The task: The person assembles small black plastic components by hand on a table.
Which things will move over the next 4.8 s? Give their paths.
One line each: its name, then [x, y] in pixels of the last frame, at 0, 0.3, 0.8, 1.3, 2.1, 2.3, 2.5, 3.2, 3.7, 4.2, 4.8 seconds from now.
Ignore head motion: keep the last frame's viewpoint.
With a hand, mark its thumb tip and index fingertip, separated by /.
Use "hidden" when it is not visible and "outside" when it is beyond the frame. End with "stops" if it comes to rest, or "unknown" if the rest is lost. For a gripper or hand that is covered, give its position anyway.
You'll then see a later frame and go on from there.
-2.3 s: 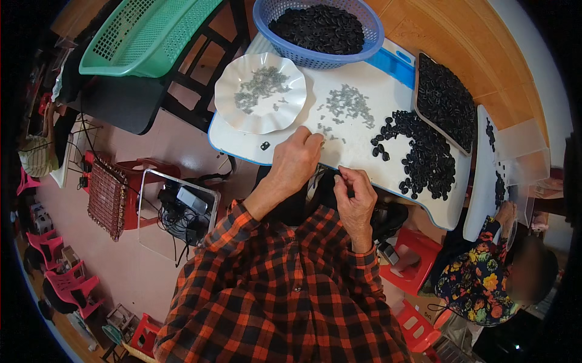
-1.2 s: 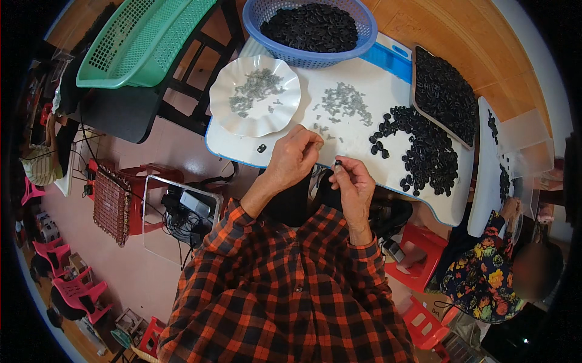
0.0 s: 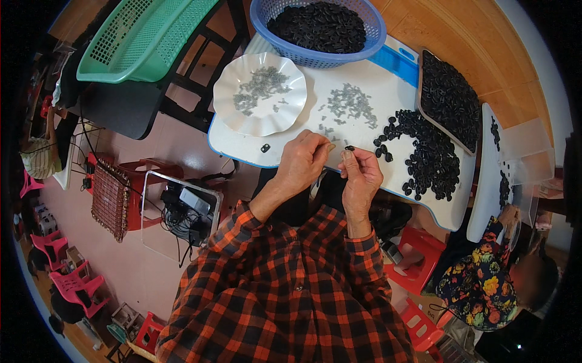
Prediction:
small black plastic insert: [350, 148] [352, 148] [346, 153] [342, 156] [332, 163] [331, 163] [331, 162] [331, 162] [329, 164] [325, 161] [322, 160]
tiny metal spring: [332, 143] [336, 148] [342, 157] [338, 160] [323, 152] stops
left hand: [330, 148]/[327, 144] [319, 142]/[320, 138] [333, 166]/[340, 157] [331, 165]/[335, 159] [318, 157]/[325, 162] [318, 157]/[326, 161] [319, 157]/[325, 160] [318, 156]/[325, 160] [316, 154]/[324, 164] [312, 152]/[320, 165] [311, 152]/[318, 163]
right hand: [349, 153]/[351, 151] [351, 153]/[354, 151] [350, 158]/[348, 156] [346, 161]/[343, 158] [337, 167]/[333, 166] [335, 167]/[332, 167] [336, 167]/[332, 166] [336, 167]/[332, 166] [332, 168]/[329, 168] [328, 165]/[325, 166] [326, 165]/[322, 166]

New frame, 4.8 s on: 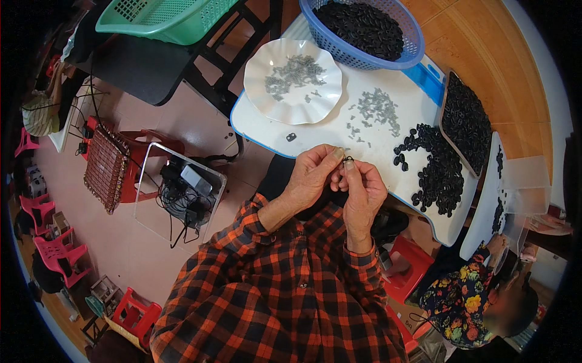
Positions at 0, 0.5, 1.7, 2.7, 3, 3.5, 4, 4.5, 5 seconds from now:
small black plastic insert: [348, 159] [348, 165] [348, 170] stops
left hand: [338, 150]/[342, 161] [341, 159]/[344, 165] [343, 164]/[342, 165] [346, 168]/[346, 167] [346, 168]/[342, 168] [347, 167]/[342, 169] [341, 162]/[341, 163] stops
right hand: [352, 164]/[347, 164] [350, 170]/[348, 171] [352, 175]/[352, 167] stops

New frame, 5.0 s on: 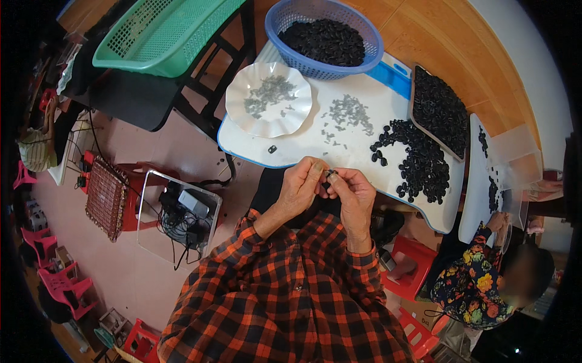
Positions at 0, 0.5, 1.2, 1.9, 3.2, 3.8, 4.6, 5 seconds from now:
small black plastic insert: [330, 173] [378, 170] [370, 152] [374, 158] [356, 167] [353, 167] [350, 168] [346, 170]
black oval plastic shell: hidden [372, 158] [372, 158] [348, 158] [344, 173] stops
left hand: [320, 165]/[326, 170] [329, 189]/[324, 186] [330, 193]/[324, 190] [348, 170]/[349, 159] [342, 172]/[347, 160] [339, 176]/[343, 166] stops
right hand: [335, 176]/[334, 172] [378, 173]/[379, 171] [369, 154]/[371, 154] [376, 160]/[376, 160] [359, 170]/[359, 166] [356, 171]/[357, 168] [354, 171]/[354, 169] [350, 173]/[350, 171]

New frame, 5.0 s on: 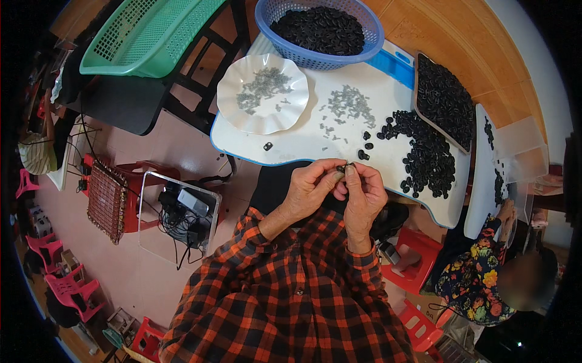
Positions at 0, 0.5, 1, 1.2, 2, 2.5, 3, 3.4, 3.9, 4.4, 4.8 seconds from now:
small black plastic insert: [348, 166] [348, 166] [347, 165] [348, 165] [342, 173] [341, 175] stops
right hand: [352, 170]/[353, 167] [352, 168]/[356, 166] [352, 168]/[353, 165] [351, 168]/[352, 165] [347, 179]/[347, 173] [346, 179]/[346, 173] [345, 182]/[345, 176] stops

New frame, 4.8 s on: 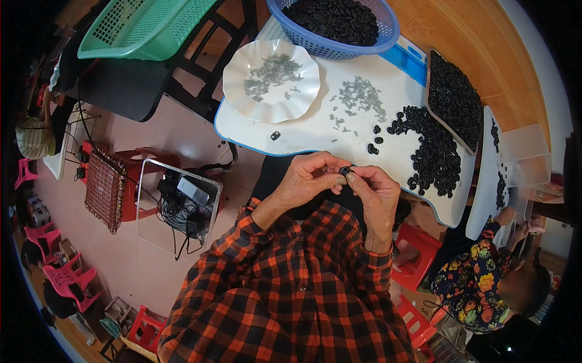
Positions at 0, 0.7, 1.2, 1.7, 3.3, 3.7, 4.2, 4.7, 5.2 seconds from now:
small black plastic insert: [346, 171] [343, 175] [342, 178] [342, 176] [342, 191] [345, 189] [333, 161] [314, 52] hidden
black oval plastic shell: [345, 171] [342, 174] [341, 178] [341, 176] [341, 191] [344, 189] [331, 161] [313, 52] hidden
left hand: [340, 177]/[348, 164] [339, 181]/[345, 168] [337, 184]/[344, 171] [337, 184]/[343, 170] [338, 202]/[348, 186] [339, 196]/[348, 180] [332, 168]/[340, 155] [318, 59]/[314, 50] [314, 88]/[312, 79]
right hand: [353, 177]/[351, 171] [350, 178]/[350, 173] [348, 181]/[349, 175] [347, 179]/[347, 179] [345, 194]/[348, 192] [352, 188]/[351, 188] [346, 175]/[344, 176] [343, 174]/[343, 175] [359, 165]/[361, 165]

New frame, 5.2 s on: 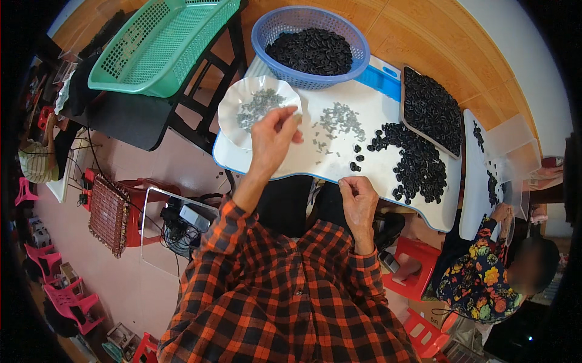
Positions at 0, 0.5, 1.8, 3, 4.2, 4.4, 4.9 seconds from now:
small black plastic piece: [353, 166] [354, 165] [326, 191] [326, 186] [328, 191] stops
left hand: [298, 117]/[295, 109] [306, 176]/[307, 169] [323, 190]/[329, 184] [317, 188]/[325, 186] [321, 189]/[326, 190] [318, 171]/[318, 166] [311, 160]/[312, 155]
right hand: [344, 182]/[347, 182] [359, 172]/[363, 166] [334, 189]/[332, 189] stops

